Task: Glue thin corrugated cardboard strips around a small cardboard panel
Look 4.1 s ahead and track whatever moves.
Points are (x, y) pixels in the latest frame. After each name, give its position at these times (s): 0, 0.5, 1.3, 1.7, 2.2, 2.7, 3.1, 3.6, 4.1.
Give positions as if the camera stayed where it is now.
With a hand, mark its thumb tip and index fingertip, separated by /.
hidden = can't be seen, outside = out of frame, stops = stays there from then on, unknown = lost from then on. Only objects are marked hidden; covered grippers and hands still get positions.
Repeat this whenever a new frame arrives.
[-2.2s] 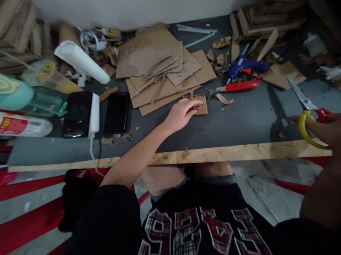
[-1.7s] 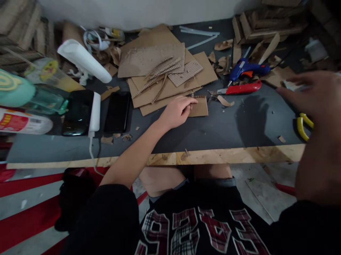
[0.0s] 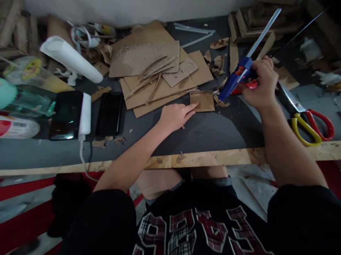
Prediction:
blue hot glue gun: (238, 76) (240, 74) (255, 64) (251, 73) (243, 79) (237, 78) (237, 76) (236, 79) (229, 80)
small cardboard panel: (202, 101) (202, 102) (195, 114) (198, 109) (199, 102) (198, 101) (195, 106) stops
left hand: (193, 112)/(197, 103) (197, 115)/(194, 104) (195, 125)/(184, 117) (198, 123)/(195, 110) (196, 113)/(196, 104) (194, 117)/(198, 113) (195, 117)/(191, 101) (192, 114)/(193, 106) (192, 114)/(194, 105)
right hand: (235, 86)/(242, 73) (237, 84)/(245, 66) (240, 79)/(256, 59) (245, 82)/(254, 59) (240, 86)/(247, 64) (233, 86)/(240, 69) (234, 85)/(241, 64) (233, 86)/(238, 65) (231, 87)/(231, 71)

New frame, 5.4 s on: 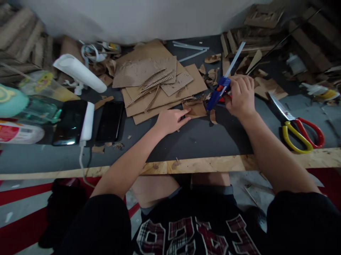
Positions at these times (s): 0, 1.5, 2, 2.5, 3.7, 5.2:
blue hot glue gun: (220, 92) (230, 84) (228, 85) (230, 84) (218, 91) (213, 94)
small cardboard panel: (195, 109) (195, 109) (194, 108) (200, 107) (200, 103) (198, 102)
left hand: (190, 117)/(189, 109) (183, 111)/(181, 104) (185, 114)/(180, 110) (190, 114)/(184, 103) (195, 112)/(195, 105) (195, 111)/(195, 104)
right hand: (220, 95)/(222, 82) (226, 91)/(231, 74) (225, 91)/(230, 72) (226, 92)/(233, 72) (220, 93)/(219, 74) (220, 91)/(215, 81)

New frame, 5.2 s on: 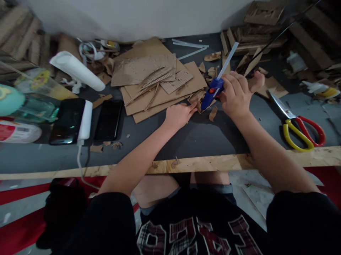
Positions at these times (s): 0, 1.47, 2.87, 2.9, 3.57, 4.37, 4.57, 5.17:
blue hot glue gun: (213, 93) (227, 81) (240, 76) stops
small cardboard panel: (198, 101) (201, 101) (187, 112) stops
thin corrugated cardboard strip: hidden hidden (196, 92) (196, 92) (182, 99) (190, 104) (198, 127) (189, 112)
left hand: (195, 110)/(195, 103) (195, 110)/(195, 104) (189, 99)/(187, 100) (189, 99)/(187, 100) (175, 103)/(174, 105) (188, 112)/(190, 107) (192, 126)/(198, 125) (186, 117)/(185, 114)
right hand: (220, 89)/(215, 80) (233, 85)/(236, 65) (232, 89)/(224, 91) (231, 89)/(224, 91) (208, 100)/(201, 99) (203, 110)/(198, 103) (190, 132)/(188, 128) (200, 110)/(197, 109)

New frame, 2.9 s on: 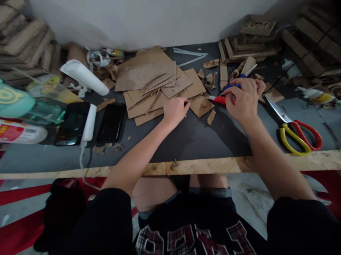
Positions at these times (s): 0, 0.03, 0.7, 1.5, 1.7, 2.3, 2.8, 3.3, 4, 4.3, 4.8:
thin corrugated cardboard strip: (195, 97) (195, 97) (182, 103) (189, 108) (197, 130) (188, 116) (188, 115) (189, 117) (188, 116) (188, 118) (189, 120)
left hand: (189, 103)/(187, 104) (189, 103)/(187, 104) (175, 107)/(174, 109) (187, 116)/(189, 111) (191, 130)/(196, 128) (185, 120)/(184, 118) (182, 119)/(183, 114) (183, 121)/(182, 121) (181, 119)/(180, 118) (180, 120)/(180, 120) (180, 122)/(179, 123)
right hand: (229, 94)/(222, 96) (229, 94)/(221, 96) (207, 105)/(200, 104) (201, 114)/(196, 108) (189, 135)/(187, 131) (199, 114)/(196, 113) (198, 115)/(193, 113) (198, 114)/(194, 113) (197, 115)/(196, 115) (198, 115)/(196, 115) (199, 117)/(198, 118)

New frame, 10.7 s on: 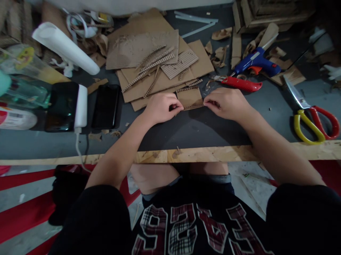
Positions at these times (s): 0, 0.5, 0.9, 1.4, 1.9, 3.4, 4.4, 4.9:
blue hot glue gun: (255, 60) (255, 60) (255, 60) (255, 60) (255, 60) (255, 60) (216, 79) (223, 81)
right hand: (207, 103)/(205, 105) (207, 103)/(205, 105) (207, 103)/(205, 106) (207, 103)/(205, 105) (207, 103)/(205, 105) (243, 68)/(239, 67) (215, 93)/(220, 77) (216, 95)/(217, 77)

